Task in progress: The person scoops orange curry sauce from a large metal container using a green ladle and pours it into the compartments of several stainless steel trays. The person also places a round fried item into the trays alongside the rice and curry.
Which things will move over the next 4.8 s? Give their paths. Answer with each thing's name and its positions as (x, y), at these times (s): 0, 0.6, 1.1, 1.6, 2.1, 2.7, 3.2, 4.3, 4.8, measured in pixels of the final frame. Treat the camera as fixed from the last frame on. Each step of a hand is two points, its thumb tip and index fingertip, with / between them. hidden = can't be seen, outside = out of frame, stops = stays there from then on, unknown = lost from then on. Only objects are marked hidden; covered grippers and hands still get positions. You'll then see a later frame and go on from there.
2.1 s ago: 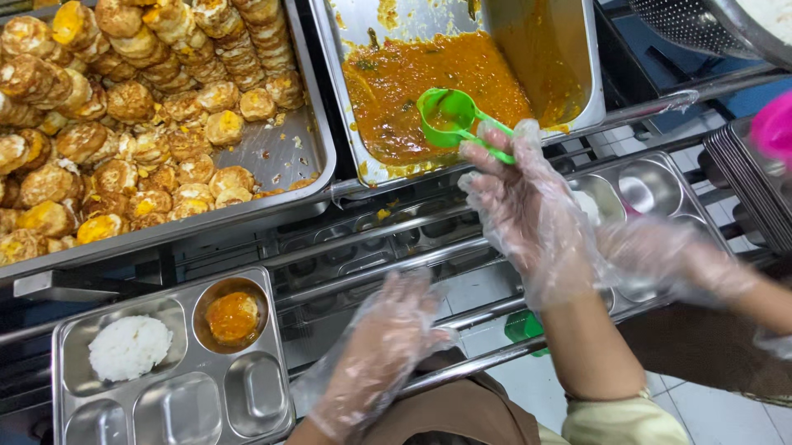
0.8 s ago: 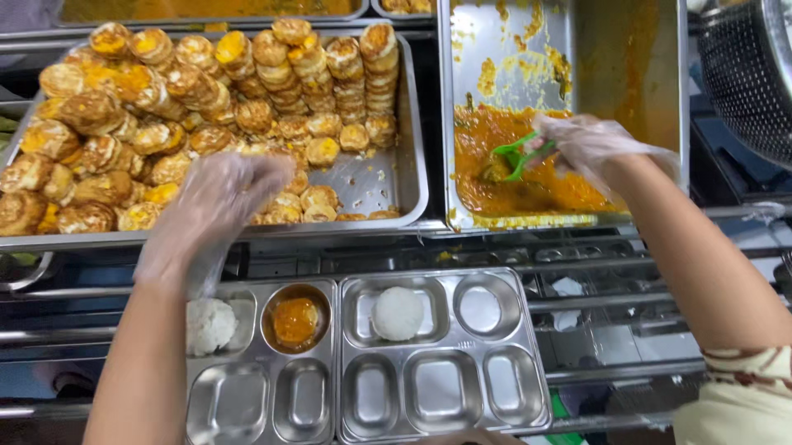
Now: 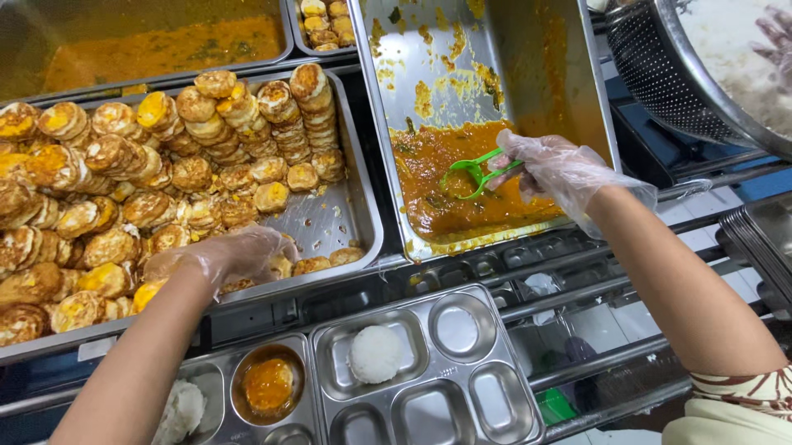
green plastic ladle: (468, 178) (474, 190) (477, 283) (447, 295) (441, 302) (471, 154) (502, 148) (497, 180) (520, 187)
steel compartment tray with rice: (424, 377) (424, 377) (424, 377) (394, 373) (395, 381) (279, 422) outside stops
round fried egg: (277, 263) (415, 316) (435, 318) (435, 318) (435, 318) (331, 349) (83, 429) stops
left hand: (282, 271)/(295, 259) (409, 318)/(412, 297) (389, 348)/(407, 308) (454, 433)/(465, 403) (466, 443)/(476, 410) (375, 434)/(367, 444) (343, 403)/(322, 384) (140, 344)/(150, 329) (39, 230)/outside
right hand: (502, 135)/(498, 169) (522, 151)/(516, 188) (525, 266)/(515, 292) (472, 330)/(470, 317) (474, 323)/(466, 317) (551, 152)/(511, 168) (559, 116)/(539, 145) (567, 157)/(535, 183) (587, 180)/(562, 195)

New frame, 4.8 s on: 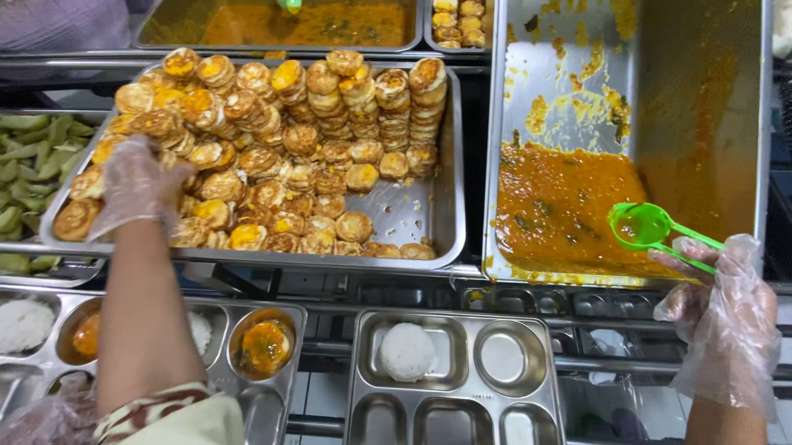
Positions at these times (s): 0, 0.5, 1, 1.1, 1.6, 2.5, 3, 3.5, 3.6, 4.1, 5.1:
green plastic ladle: (643, 226) (598, 187) (597, 202) (603, 201) (585, 298) (514, 344) (524, 323) (628, 174) (653, 149) (578, 198) (633, 229)
steel compartment tray with rice: (454, 398) (454, 398) (454, 398) (454, 398) (457, 379) (458, 387) (454, 392) (295, 387) (278, 382) (266, 393) (266, 393)
round fried egg: hidden (332, 239) (530, 344) (524, 341) (507, 339) (507, 339) (507, 339) (352, 333) (331, 332) (326, 340) (326, 340)
left hand: (188, 166)/(153, 150) (328, 253)/(328, 220) (516, 337)/(533, 322) (501, 340)/(524, 324) (440, 408)/(446, 383) outside/(530, 443) outside (363, 415)/(354, 421) (336, 399)/(308, 425) outside (302, 337)/(293, 308)
right hand: (741, 238)/(697, 248) (658, 166)/(634, 183) (638, 162)/(623, 194) (657, 164)/(637, 198) (666, 283)/(641, 302) (540, 384)/(533, 368) (576, 321)/(561, 329) (751, 193)/(671, 204) (748, 159)/(707, 170) (594, 167)/(596, 185) (727, 234)/(702, 260)

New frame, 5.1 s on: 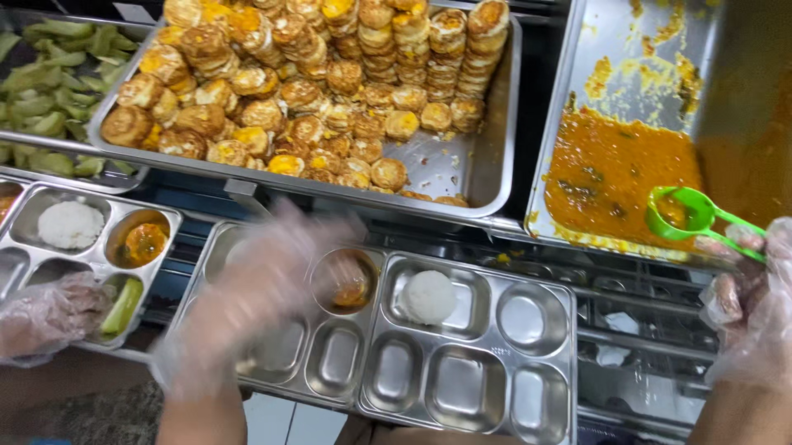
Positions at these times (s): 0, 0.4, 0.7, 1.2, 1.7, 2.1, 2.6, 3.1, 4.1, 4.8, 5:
green plastic ladle: (683, 213) (664, 227) (684, 221) (669, 211) (672, 201) (582, 295) (560, 297) (566, 302) (764, 143) (721, 179) (712, 184)
steel compartment tray with rice: (468, 350) (468, 350) (468, 350) (468, 350) (468, 350) (476, 345) (485, 340) (492, 340) (275, 303) stops
steel compartment tray with rice: hidden hidden hidden hidden hidden hidden hidden outside outside (496, 355) (458, 346)
round fried egg: hidden hidden (179, 89) (446, 226) (585, 308) (346, 278) stops
left hand: (332, 273)/(325, 245) (238, 143)/(199, 117) (211, 118)/(192, 106) (415, 227)/(429, 195) (508, 311)/(536, 290) (423, 371)/(447, 345) (526, 422)/(542, 394) (525, 434)/(537, 413) (587, 431)/(612, 408) (448, 380)/(425, 367) (273, 175)/(275, 167)
right hand: (788, 227)/(755, 251) (779, 243)/(726, 264) outside/(731, 255) (786, 226)/(735, 244) (788, 219)/(722, 243) (634, 320)/(614, 310) (576, 343)/(576, 327) (601, 336)/(588, 325) outside outside/(766, 225) outside/(754, 234)

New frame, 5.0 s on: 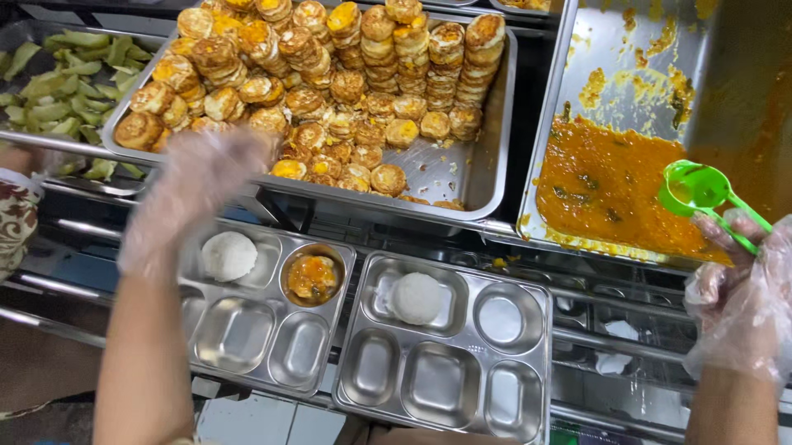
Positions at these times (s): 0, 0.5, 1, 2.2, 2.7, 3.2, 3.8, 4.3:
green plastic ladle: (695, 188) (689, 195) (666, 161) (542, 296) (525, 309) (532, 305) (646, 193) (721, 150)
steel compartment tray with rice: (445, 346) (445, 346) (445, 346) (445, 341) (457, 346) (465, 346) (368, 327) (259, 297)
round fried egg: (137, 131) (160, 114) (456, 262) (509, 313) (509, 313) (509, 313) (432, 294) (317, 274)
left hand: (267, 178)/(270, 170) (209, 172)/(207, 146) (420, 276)/(433, 235) (435, 407)/(451, 380) (497, 430)/(517, 410) (489, 415)/(505, 409) (362, 372)/(367, 357) (545, 442)/(559, 414)
right hand: outside/(737, 237) outside/(734, 241) (735, 163)/(693, 186) (595, 313)/(573, 317) (551, 359)/(539, 328) (571, 330)/(555, 329) (751, 236)/(675, 235) outside/(786, 186)

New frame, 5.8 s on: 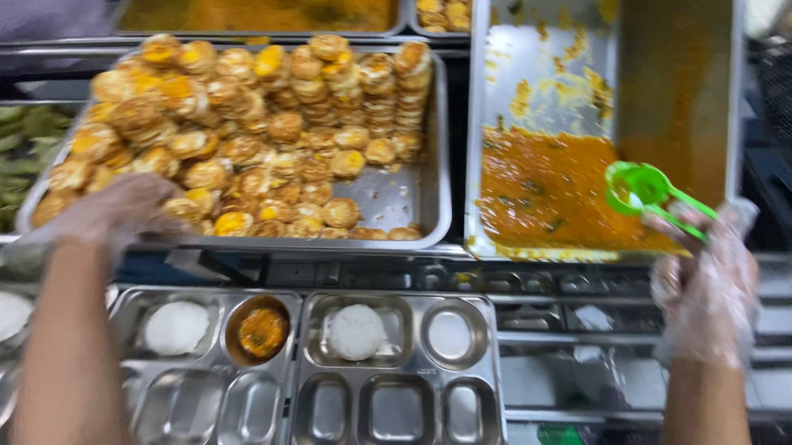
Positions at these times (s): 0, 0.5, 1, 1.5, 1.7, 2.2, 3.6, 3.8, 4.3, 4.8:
green plastic ladle: (639, 188) (579, 179) (550, 199) (473, 306) (452, 322) (456, 327) (571, 157) (541, 180) (558, 170) (613, 189)
steel compartment tray with rice: (398, 377) (398, 377) (398, 377) (396, 374) (395, 377) (397, 379) (200, 381) stops
steel compartment tray with rice: hidden hidden hidden (712, 383) (712, 383) (712, 383) (712, 383) (715, 395) (557, 381) (408, 381)
round fried egg: (167, 213) (452, 350) (444, 327) (269, 334) stops
left hand: (179, 229)/(182, 192) (437, 365)/(452, 327) (421, 367)/(434, 344) (425, 440)/(437, 408) outside/(458, 420) outside/(482, 433) (500, 444)/(495, 417) outside outside/(446, 437) (220, 223)/(218, 205)
right hand: (728, 212)/(678, 219) (582, 160)/(585, 171) (607, 178)/(593, 201) (511, 324)/(501, 323) (478, 360)/(471, 339) (482, 365)/(477, 347) (582, 140)/(592, 152) (547, 153)/(552, 175) (628, 165)/(612, 171) (687, 195)/(677, 215)

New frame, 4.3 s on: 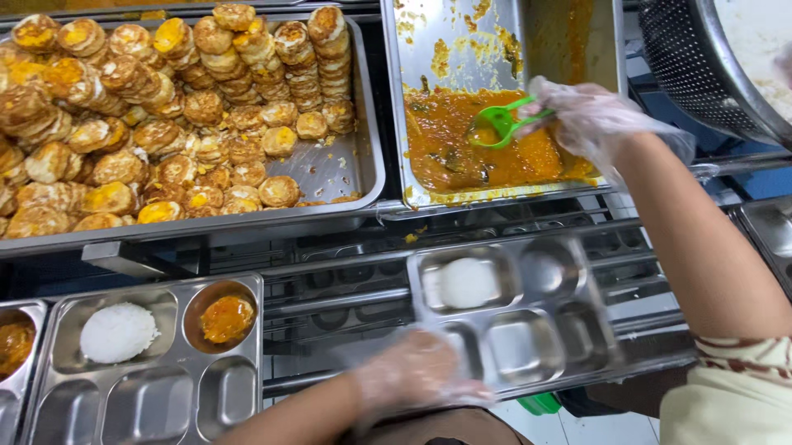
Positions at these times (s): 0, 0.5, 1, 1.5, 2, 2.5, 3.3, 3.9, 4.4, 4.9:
green plastic ladle: (495, 126) (544, 136) (538, 155) (515, 144) (520, 159) (514, 99) (433, 266) (432, 283) (440, 271) (437, 250)
steel compartment tray with rice: (514, 315) (380, 343) (380, 343) (380, 343) (380, 343) (380, 343) (375, 330) (374, 334) (379, 338) (369, 335)
round fried egg: hidden hidden hidden hidden (19, 152) (411, 232) (417, 288) (417, 288) (417, 288) (415, 281)
left hand: (486, 397)/(423, 389) (158, 209)/(154, 193) (77, 204)/(59, 156) (104, 185)/(79, 145) (31, 149)/(25, 139) (399, 253)/(428, 234) (395, 386)/(402, 344) (424, 395)/(440, 355) (440, 398)/(452, 364) (432, 403)/(446, 376)
right hand: (555, 113)/(543, 122) (604, 132)/(598, 152) (606, 138)/(595, 167) (582, 129)/(568, 156) (585, 146)/(576, 170) (591, 66)/(563, 101) (467, 288)/(449, 278) (455, 317)/(448, 304) (472, 299)/(466, 289) (490, 247)/(466, 258)

